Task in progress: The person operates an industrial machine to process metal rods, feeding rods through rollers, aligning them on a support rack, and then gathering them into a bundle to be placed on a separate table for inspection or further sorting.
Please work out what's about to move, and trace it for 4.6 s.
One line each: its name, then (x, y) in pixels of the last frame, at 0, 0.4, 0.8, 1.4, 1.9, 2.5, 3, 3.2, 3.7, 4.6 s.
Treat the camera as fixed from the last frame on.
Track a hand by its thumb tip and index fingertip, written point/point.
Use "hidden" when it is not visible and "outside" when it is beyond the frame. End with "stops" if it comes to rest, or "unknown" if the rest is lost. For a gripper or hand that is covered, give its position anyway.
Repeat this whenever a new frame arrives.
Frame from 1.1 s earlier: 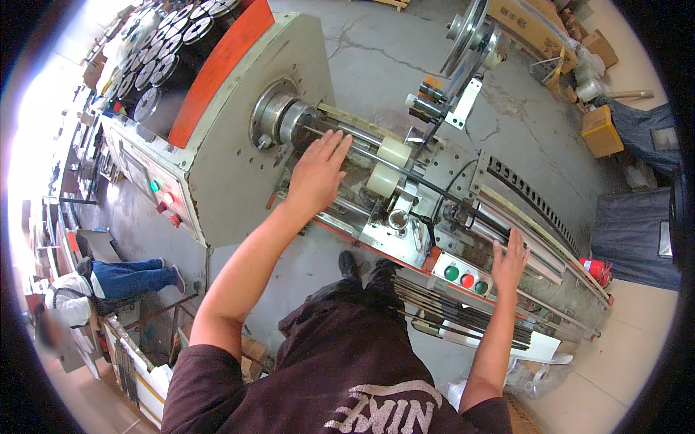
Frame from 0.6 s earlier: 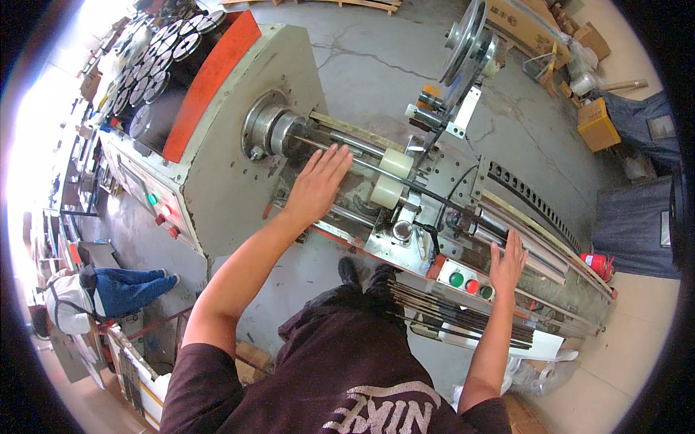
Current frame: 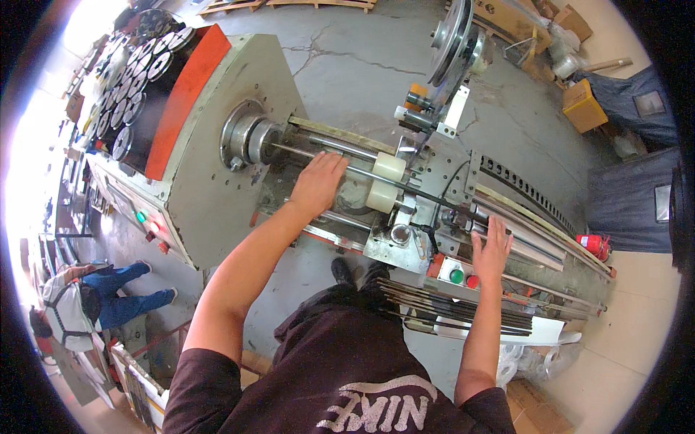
long thin metal rod: (358, 171) (356, 171) (358, 174) (346, 173) (345, 172) (335, 168) (336, 167) (336, 168) (338, 168) (330, 174)
left hand: (332, 181)/(345, 161) (340, 178)/(343, 170) (334, 179)/(338, 168) (321, 180)/(318, 169) (349, 189)/(353, 173) (285, 161)/(284, 154) (316, 172)/(315, 163) (335, 180)/(336, 169) (366, 189)/(368, 177) (292, 173)/(294, 157)
right hand: (474, 235)/(493, 217) (460, 232)/(480, 213) (435, 223)/(457, 205) (426, 219)/(450, 203) (404, 212)/(427, 195) (409, 208)/(429, 194) (408, 207)/(427, 192) (403, 208)/(421, 191) (400, 211)/(418, 191) (423, 193)/(435, 185)

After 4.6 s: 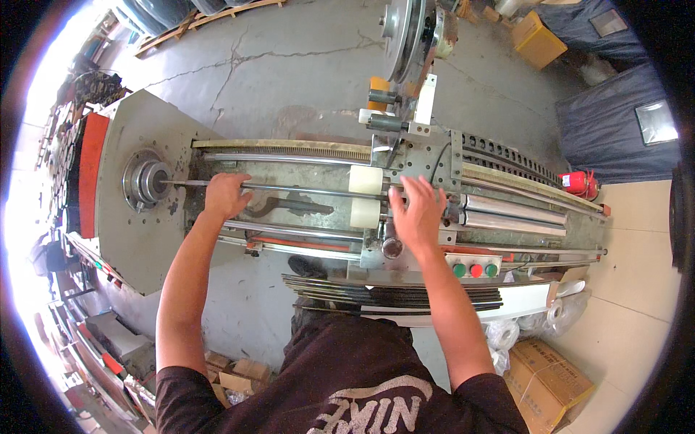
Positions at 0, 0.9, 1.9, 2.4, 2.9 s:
left hand: (249, 196)/(247, 179) (341, 213)/(338, 193) (356, 207)/(363, 188) (356, 212)/(363, 182) (356, 214)/(364, 183)
right hand: (392, 193)/(404, 179) (374, 158)/(378, 163) (389, 239)/(380, 242) (400, 281)/(403, 281) (419, 256)/(413, 239)

